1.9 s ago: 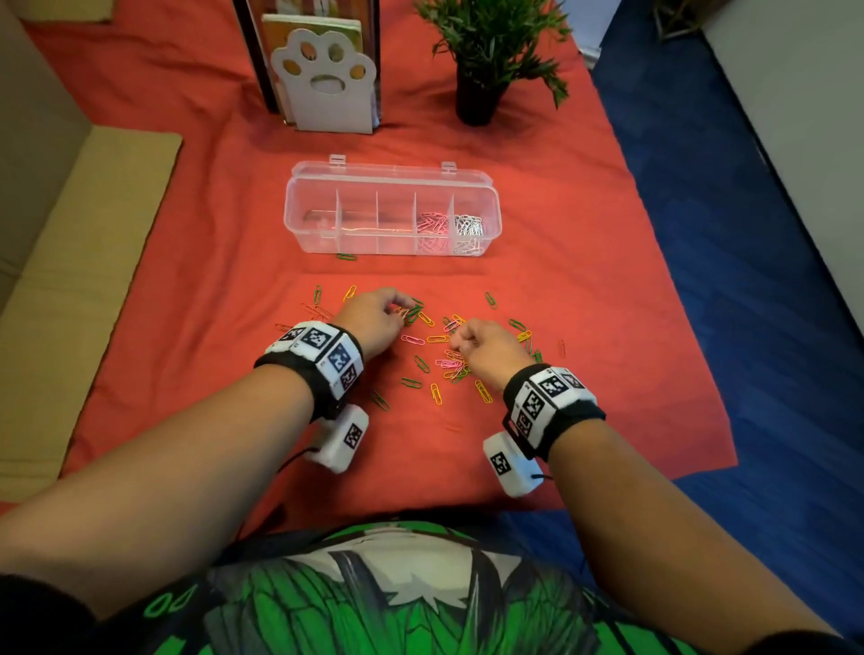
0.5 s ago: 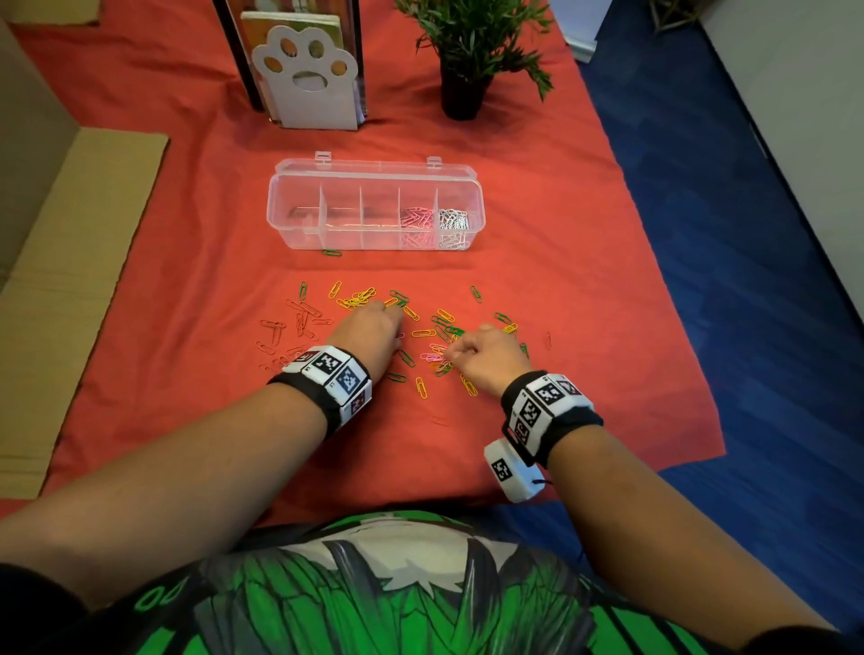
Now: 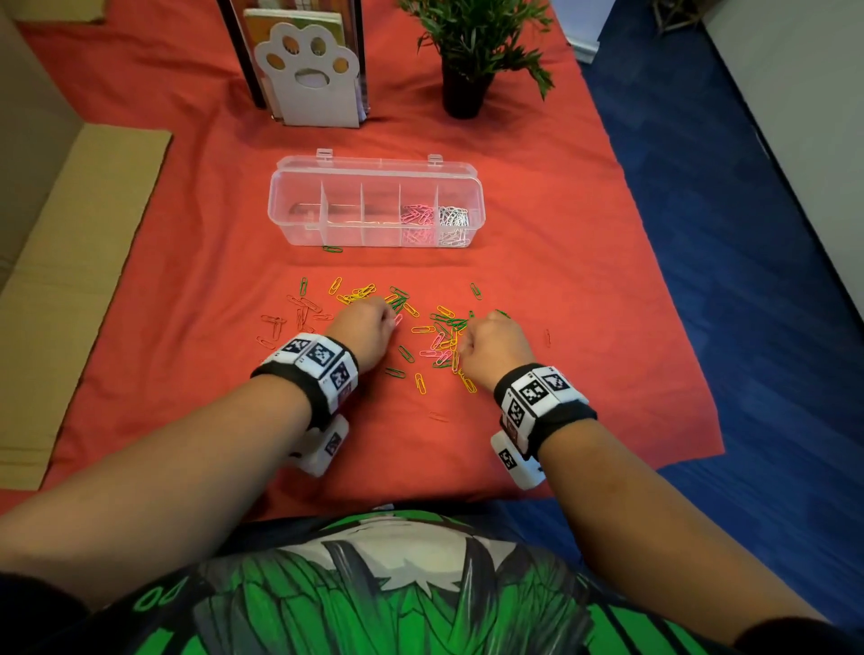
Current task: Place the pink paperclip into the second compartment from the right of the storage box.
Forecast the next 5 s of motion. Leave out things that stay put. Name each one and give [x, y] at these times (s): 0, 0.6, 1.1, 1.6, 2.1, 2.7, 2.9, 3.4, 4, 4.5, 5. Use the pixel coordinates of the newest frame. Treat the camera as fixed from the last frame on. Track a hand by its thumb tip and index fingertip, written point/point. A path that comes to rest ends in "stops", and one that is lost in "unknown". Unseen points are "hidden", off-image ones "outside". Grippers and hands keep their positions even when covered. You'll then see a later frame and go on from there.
bunch of pink paperclips: [397, 320] hidden hidden [400, 335] hidden hidden hidden [347, 302] hidden hidden [289, 302]
bunch of pink paperclips: hidden hidden hidden hidden [469, 315] [457, 317] [453, 318] [442, 319] [426, 322] [412, 324] [414, 294]
left hand: [389, 315]/[388, 317] [429, 318]/[424, 335] [424, 335]/[416, 338] [403, 322]/[418, 316] [429, 337]/[430, 332] [410, 339]/[405, 337] [403, 333]/[398, 332] [348, 288]/[363, 279] [299, 364]/[310, 347] [310, 352]/[307, 344] [302, 295]/[297, 295]
right hand: [463, 345]/[467, 346] [476, 348]/[477, 340] [489, 330]/[483, 329] [472, 345]/[465, 340] [475, 321]/[456, 314] [446, 360]/[446, 347] [445, 353]/[444, 345] [439, 313]/[440, 307] [380, 316]/[379, 316] [402, 312]/[385, 306] [404, 281]/[386, 274]

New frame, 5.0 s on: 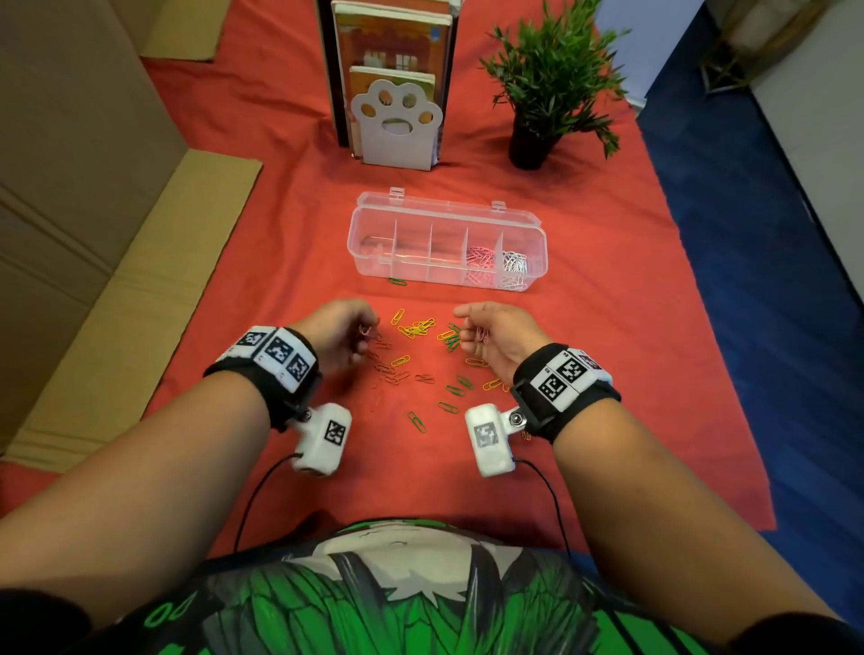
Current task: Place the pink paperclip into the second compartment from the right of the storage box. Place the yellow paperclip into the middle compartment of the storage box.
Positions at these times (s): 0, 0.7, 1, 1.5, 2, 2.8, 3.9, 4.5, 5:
bunch of pink paperclips: [363, 331] [468, 238] hidden hidden hidden hidden hidden hidden hidden
bunch of pink paperclips: [479, 335] [551, 323] hidden hidden hidden hidden hidden hidden hidden
left hand: [375, 325]/[373, 326] [481, 214]/[480, 217] [463, 235]/[456, 224] [412, 321]/[420, 310] [477, 406]/[481, 390] [471, 388]/[487, 389] [495, 365]/[495, 360] [495, 350]/[495, 358] [467, 362]/[463, 365]
right hand: [469, 321]/[456, 314] [551, 319]/[535, 301] [544, 294]/[522, 277] [520, 259]/[504, 250] [532, 409]/[542, 403] [531, 411]/[531, 393] [559, 386]/[554, 371] [569, 365]/[559, 353] [548, 358]/[542, 353]

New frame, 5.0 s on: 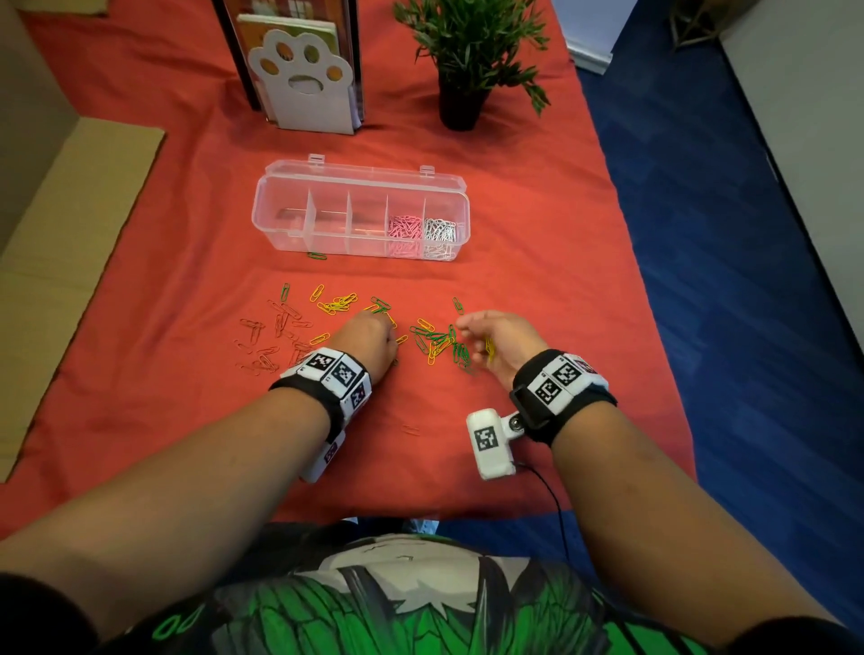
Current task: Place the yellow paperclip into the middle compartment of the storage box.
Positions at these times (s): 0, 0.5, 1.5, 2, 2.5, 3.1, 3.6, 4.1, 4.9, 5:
bunch of yellow paperclips: [489, 348] hidden hidden [513, 329] [499, 329] [482, 329] [431, 287] [423, 264] [361, 222] [361, 222]
bunch of yellow paperclips: hidden hidden hidden [400, 322] hidden hidden hidden [359, 221] hidden hidden
left hand: [388, 337]/[387, 341] [386, 322]/[400, 315] [423, 329]/[431, 318] [407, 317]/[411, 316] [432, 355]/[415, 350] [420, 370]/[412, 374] [352, 269]/[337, 252] [333, 202]/[323, 187] [311, 286]/[317, 276] [318, 286]/[322, 274]
right hand: [469, 329]/[460, 324] [447, 348]/[447, 344] [465, 347]/[461, 347] [508, 306]/[503, 308] [488, 317]/[492, 298] [470, 314]/[465, 305] [435, 304]/[428, 277] [422, 257]/[411, 242] [383, 295]/[383, 300] [376, 309]/[388, 307]

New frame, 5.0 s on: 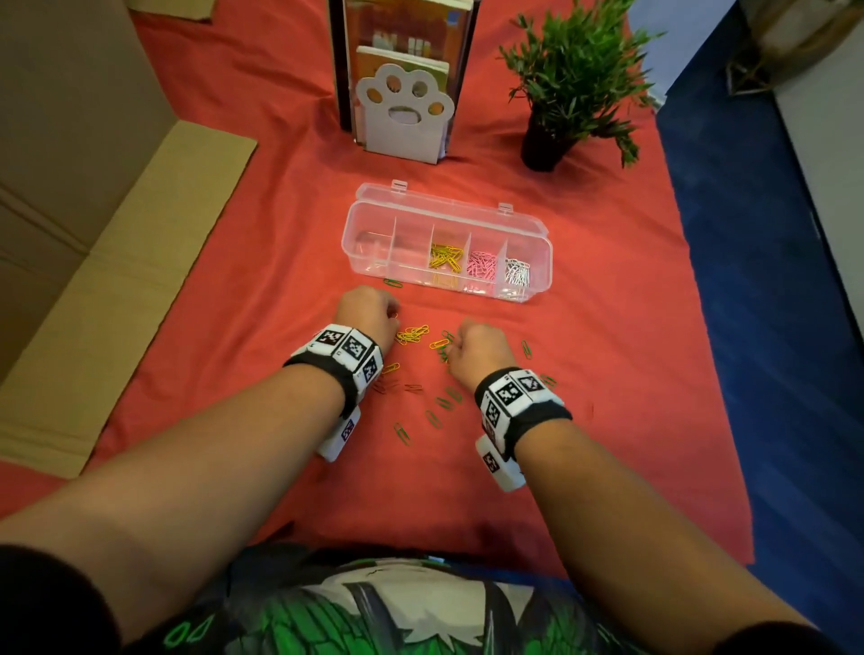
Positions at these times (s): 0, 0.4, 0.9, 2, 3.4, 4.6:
bunch of yellow paperclips: hidden hidden hidden hidden [361, 332] [454, 259]
bunch of yellow paperclips: [413, 334] [413, 334] [413, 334] [413, 334] [413, 334] [514, 306]
left hand: [397, 318]/[399, 304] [382, 326]/[386, 317] [373, 326]/[381, 317] [381, 348]/[372, 342] [363, 314]/[372, 318] [429, 246]/[436, 244]
right hand: [451, 347]/[460, 345] [473, 361]/[473, 341] [464, 356]/[466, 344] [443, 352]/[448, 339] [424, 325]/[420, 321] [512, 295]/[501, 289]

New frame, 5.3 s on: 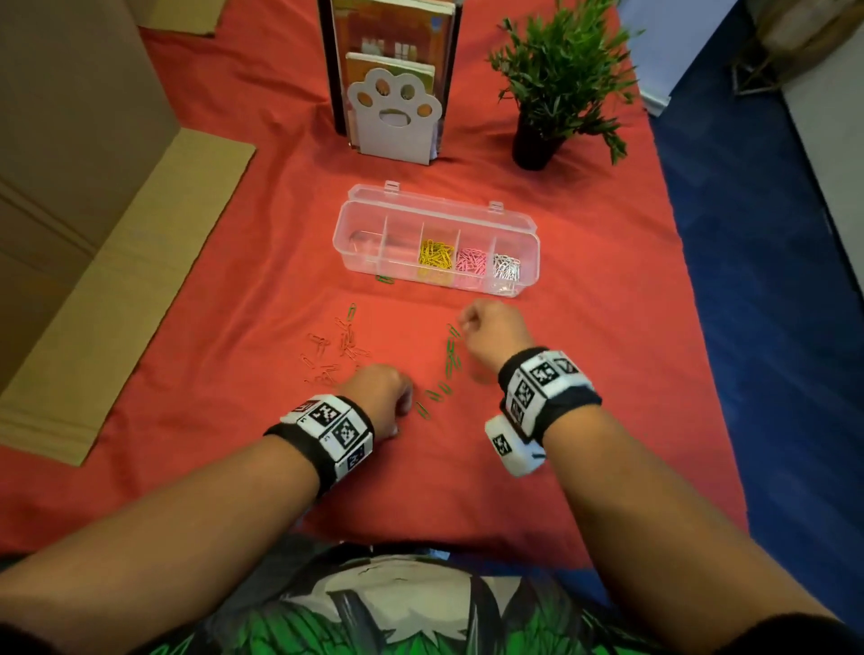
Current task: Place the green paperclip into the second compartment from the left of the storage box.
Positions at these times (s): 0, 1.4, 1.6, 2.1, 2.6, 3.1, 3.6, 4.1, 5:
left hand: [397, 426]/[406, 408] [433, 412]/[434, 397] [432, 413]/[426, 405] [439, 367]/[441, 381] [437, 391]/[431, 393] [462, 370]/[462, 379] [450, 380]/[441, 383] [460, 367]/[477, 368] [468, 522]/[465, 511]
right hand: [474, 325]/[463, 326] [494, 376]/[480, 375] [479, 391]/[487, 372] [504, 383]/[497, 368] [527, 411]/[530, 414] [541, 402]/[529, 401] [523, 417]/[523, 400] [558, 382]/[551, 376] [522, 478]/[522, 459]

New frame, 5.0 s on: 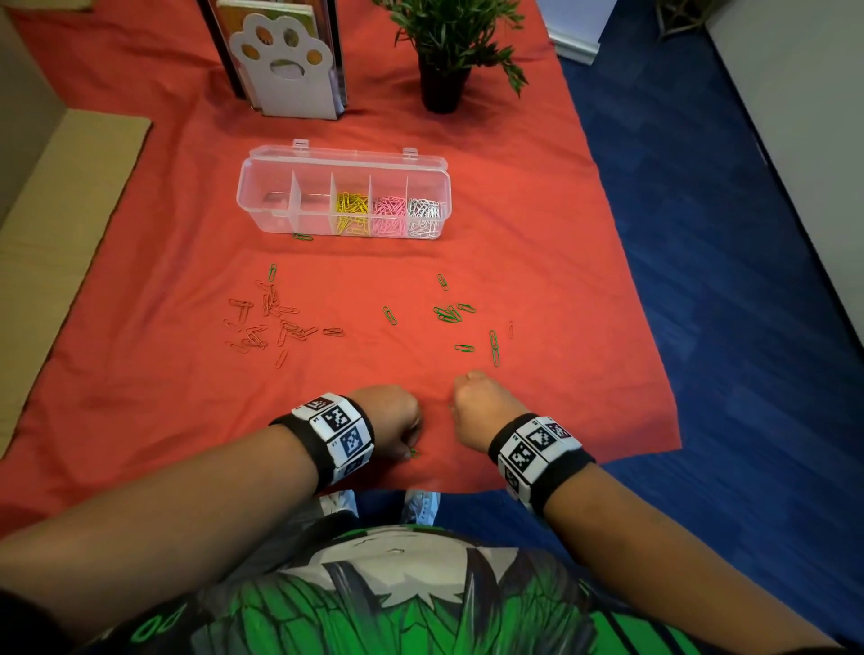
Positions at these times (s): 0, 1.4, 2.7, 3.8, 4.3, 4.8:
bunch of green paperclips: hidden hidden hidden [307, 275] [283, 173] [302, 194]
bunch of green paperclips: hidden hidden hidden [418, 295] [400, 270] [340, 185]
left hand: [408, 451]/[406, 443] [392, 311]/[392, 292] [464, 349]/[455, 342] [312, 247]/[321, 245] [277, 144]/[274, 139] [263, 223]/[258, 228]
right hand: [458, 404]/[459, 388] [492, 344]/[497, 331] [491, 345]/[497, 346] [398, 272]/[386, 269] [390, 258]/[373, 244] [329, 170]/[311, 159]

